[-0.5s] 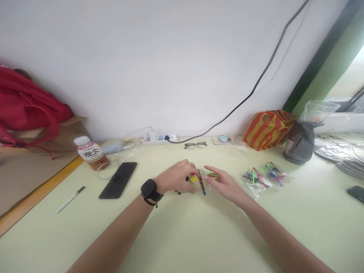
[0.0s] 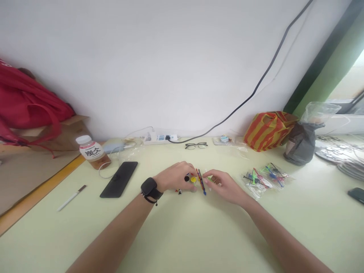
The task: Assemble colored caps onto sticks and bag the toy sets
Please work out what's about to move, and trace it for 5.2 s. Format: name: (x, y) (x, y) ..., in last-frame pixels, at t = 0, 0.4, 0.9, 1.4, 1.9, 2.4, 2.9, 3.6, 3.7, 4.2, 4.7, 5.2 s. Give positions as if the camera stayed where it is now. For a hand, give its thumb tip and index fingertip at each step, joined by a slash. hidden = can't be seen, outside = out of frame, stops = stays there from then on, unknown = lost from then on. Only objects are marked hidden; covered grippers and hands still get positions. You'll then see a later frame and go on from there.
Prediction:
green stick: (208, 181) (209, 185) (205, 187) hidden hidden hidden hidden (203, 188) (203, 188) (202, 189) hidden hidden
bunch of colored sticks: (201, 181) (201, 181) (200, 180) (198, 179) (196, 178) (194, 179) (192, 179) (196, 179) (197, 181) (196, 182) (196, 184) hidden
left hand: (197, 190)/(200, 181) (196, 190)/(197, 180) (205, 193)/(204, 176) (169, 188)/(174, 168) (162, 191)/(174, 169) (166, 189)/(174, 172) (171, 172)/(174, 168) (195, 184)/(195, 174) (194, 187)/(195, 172) (192, 186)/(193, 174) (182, 179)/(183, 168) (186, 184)/(187, 173)
right hand: (205, 181)/(202, 181) (209, 179)/(207, 179) (205, 183)/(201, 181) (202, 185)/(196, 177) (199, 191)/(192, 179) (198, 201)/(190, 181) (197, 195)/(191, 184) (194, 190)/(191, 179) (193, 190)/(190, 179) (194, 190)/(189, 180) (192, 191)/(189, 174) (193, 190)/(195, 171)

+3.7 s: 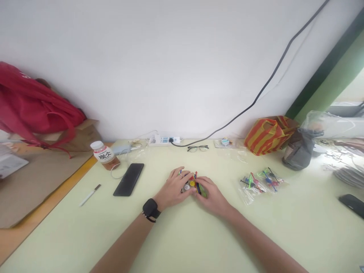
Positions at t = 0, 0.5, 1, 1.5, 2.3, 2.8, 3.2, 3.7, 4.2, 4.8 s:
clear plastic bag: (250, 186) (250, 186) (250, 186) (250, 186) (250, 186) (250, 186) (250, 186) (248, 191) (238, 187) (229, 178)
bunch of colored sticks: (197, 184) (197, 188) (198, 192) hidden hidden hidden hidden (196, 196) stops
left hand: (195, 189)/(196, 176) (193, 189)/(194, 177) (184, 182)/(186, 171) (188, 186)/(189, 175) (201, 200)/(205, 182) (185, 184)/(188, 173) (182, 185)/(187, 174) (177, 191)/(176, 171) (176, 187)/(174, 167) (190, 185)/(191, 171)
right hand: (194, 192)/(191, 182) (195, 192)/(191, 182) (193, 192)/(191, 177) (194, 191)/(196, 174) (207, 180)/(209, 167) (184, 190)/(185, 172) (180, 190)/(180, 172) (243, 174)/(243, 171) (241, 178)/(242, 175) (236, 170)/(238, 175)

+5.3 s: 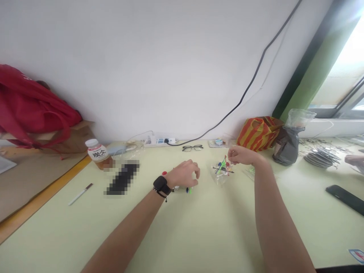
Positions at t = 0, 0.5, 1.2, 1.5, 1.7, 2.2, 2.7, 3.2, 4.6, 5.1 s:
clear plastic bag: (222, 170) (211, 156) (232, 143) (228, 139) stops
red cap: hidden hidden (202, 171) (204, 169) (202, 165) (188, 156) (192, 157) (196, 158) (195, 174) (195, 174)
red stick: hidden hidden hidden (207, 168) (205, 165) (190, 156) (195, 163) (197, 163) (208, 175) (208, 175)
white cap: hidden hidden hidden hidden hidden hidden hidden hidden (202, 158) (203, 167)
white stick: hidden hidden (220, 171) (220, 171) (220, 171) hidden hidden hidden (203, 154) (208, 161)
left hand: (195, 181)/(197, 180) (210, 171)/(209, 152) (209, 180)/(208, 176) (210, 178)/(209, 174) (207, 173)/(205, 170) (196, 159)/(194, 156) (198, 163)/(194, 155) (199, 165)/(198, 162) (204, 162)/(206, 155) (207, 169)/(205, 169)
right hand: (230, 162)/(230, 160) (217, 150)/(216, 152) (247, 144)/(242, 143) (234, 144)/(232, 142) (218, 157)/(216, 157) (213, 185)/(208, 181) (201, 163)/(202, 164) (197, 164)/(197, 162) (202, 161)/(203, 161) (210, 167)/(207, 164)

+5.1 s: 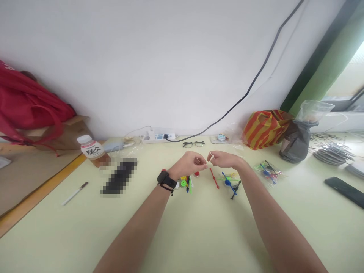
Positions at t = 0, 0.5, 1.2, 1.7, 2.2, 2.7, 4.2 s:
white cap: (205, 165) (203, 173) stops
white stick: (210, 159) (216, 180) stops
blue cap: (227, 182) (227, 182) (230, 178) (220, 166) (204, 152) (198, 171) (196, 179)
blue stick: (229, 184) (229, 184) (233, 180) (225, 171) (205, 161) (221, 166) (214, 177)
yellow cap: hidden hidden hidden (236, 174) hidden hidden (233, 164)
yellow stick: hidden hidden hidden (240, 176) hidden hidden (230, 163)
left hand: (208, 167)/(207, 168) (205, 177)/(205, 175) (206, 177)/(206, 176) (211, 164)/(211, 159) (207, 157)/(207, 155) (208, 178)/(207, 176) (200, 180)/(202, 172)
right hand: (212, 165)/(208, 161) (219, 174)/(219, 169) (234, 178)/(230, 175) (221, 165)/(215, 160) (205, 156)/(204, 153) (221, 173)/(218, 171) (234, 165)/(236, 167)

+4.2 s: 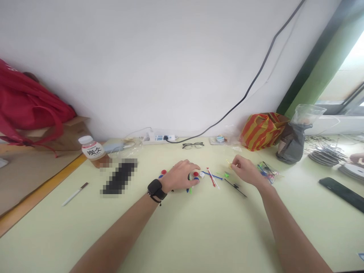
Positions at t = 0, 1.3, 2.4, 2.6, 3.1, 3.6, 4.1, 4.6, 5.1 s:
yellow cap: (231, 165) (208, 166) (202, 180) stops
yellow stick: (229, 164) (211, 167) (215, 170) hidden hidden hidden hidden hidden hidden
green cap: (226, 175) hidden hidden hidden (226, 163) (224, 160) (220, 164) (206, 168) (205, 185)
green stick: hidden hidden hidden hidden (227, 165) (222, 161) (217, 166) (207, 165) (219, 162)
left hand: (200, 180)/(201, 172) (206, 178)/(208, 177) (203, 184)/(205, 173) (198, 185)/(200, 171) (198, 184)/(200, 172) (205, 184)/(207, 175) (202, 183)/(202, 172) (206, 171)/(209, 170) (209, 191)/(207, 189)
right hand: (232, 166)/(234, 168) (214, 170)/(208, 168) (216, 172)/(214, 171) (226, 173)/(227, 171) (226, 166)/(226, 167) (220, 162)/(222, 161) (216, 164)/(218, 169) (206, 166)/(209, 170) (219, 166)/(215, 161)

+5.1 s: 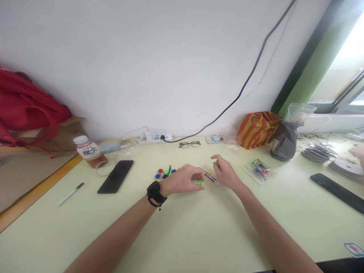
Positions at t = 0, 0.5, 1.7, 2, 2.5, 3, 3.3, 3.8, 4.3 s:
green cap: (200, 183) (193, 186) (193, 183) stops
green stick: (215, 160) hidden (211, 172) stops
black cap: (230, 183) (230, 183) (214, 158) (201, 164) (202, 169) (205, 188) (202, 185) stops
black stick: (230, 185) (230, 185) (212, 158) (200, 158) (203, 164) (215, 163) (211, 168) (207, 171) (208, 177)
left hand: (204, 189)/(203, 187) (194, 192)/(198, 184) (200, 170)/(201, 162) (206, 169)/(206, 165) (200, 174)/(205, 171) (208, 191)/(206, 194) (203, 187)/(204, 189) (203, 189)/(202, 175) (200, 187)/(193, 177)
right hand: (214, 164)/(210, 160) (219, 174)/(222, 172) (210, 158)/(209, 161) (203, 161)/(204, 165) (204, 171)/(204, 171) (215, 165)/(215, 165) (209, 173)/(213, 173) (208, 177)/(208, 175) (200, 187)/(196, 178)

